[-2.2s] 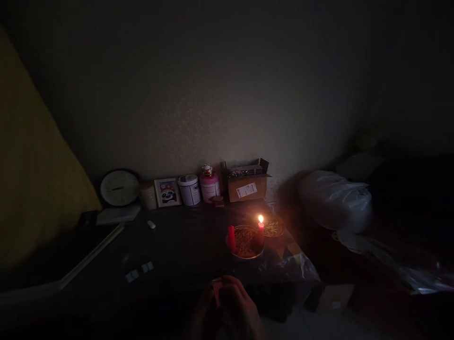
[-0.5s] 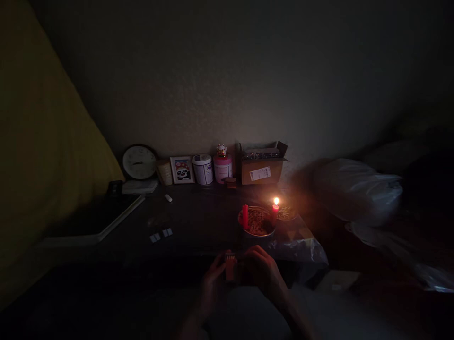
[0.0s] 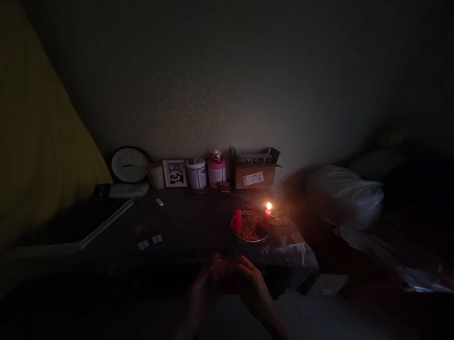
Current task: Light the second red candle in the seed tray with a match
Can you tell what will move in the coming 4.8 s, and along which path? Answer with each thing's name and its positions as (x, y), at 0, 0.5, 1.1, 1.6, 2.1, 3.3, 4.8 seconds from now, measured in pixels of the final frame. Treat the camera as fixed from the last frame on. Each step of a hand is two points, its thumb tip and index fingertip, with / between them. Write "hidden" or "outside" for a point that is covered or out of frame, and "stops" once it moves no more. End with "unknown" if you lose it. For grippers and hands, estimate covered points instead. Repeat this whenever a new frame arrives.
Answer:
small matchbox: (219, 269) (219, 267) (220, 268) (220, 265) (221, 266) (221, 266) (220, 259)
right hand: (230, 273)/(226, 281) (230, 275)/(226, 282) (231, 273)/(225, 279) (230, 271)/(226, 278) (236, 264)/(232, 269) (237, 264)/(232, 267) (257, 251)/(253, 248)

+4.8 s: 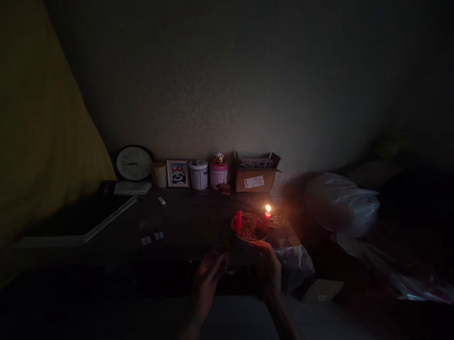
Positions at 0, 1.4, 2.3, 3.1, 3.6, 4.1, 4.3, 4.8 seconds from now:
small matchbox: (221, 257) (220, 255) (215, 261) (214, 261) (213, 263) stops
wooden match: hidden (249, 246) (254, 241) (251, 238) (252, 223) (247, 213) stops
left hand: (217, 257)/(218, 254) (214, 257)/(216, 255) (211, 255)/(215, 253) stops
right hand: (256, 250)/(252, 248) (255, 248)/(252, 251) (260, 245)/(258, 246) (257, 243)/(256, 244) (258, 228)/(258, 228) (253, 217)/(252, 217) (250, 215)/(249, 216) (249, 215)/(248, 215)

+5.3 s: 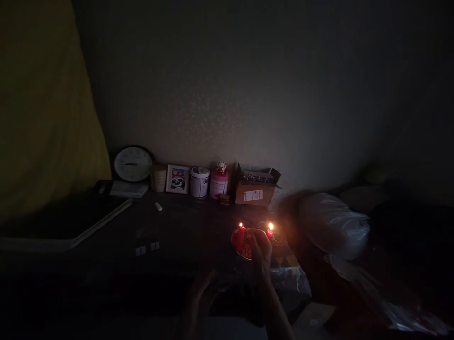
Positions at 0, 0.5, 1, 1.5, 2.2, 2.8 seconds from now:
small matchbox: (212, 282) (213, 282) (214, 281) (215, 279) (220, 281) (220, 287)
wooden match: (246, 228) (249, 226) (258, 232) (295, 264) (282, 235) hidden
left hand: (210, 275)/(212, 269) (210, 275)/(211, 269) (212, 274)/(212, 271) (213, 276)/(215, 273) (214, 277)/(218, 277) (221, 281)/(219, 282)
right hand: (250, 233)/(249, 232) (255, 232)/(253, 232) (268, 235)/(264, 240) (298, 260)/(296, 262) (285, 233)/(285, 234) (259, 269)/(255, 281)

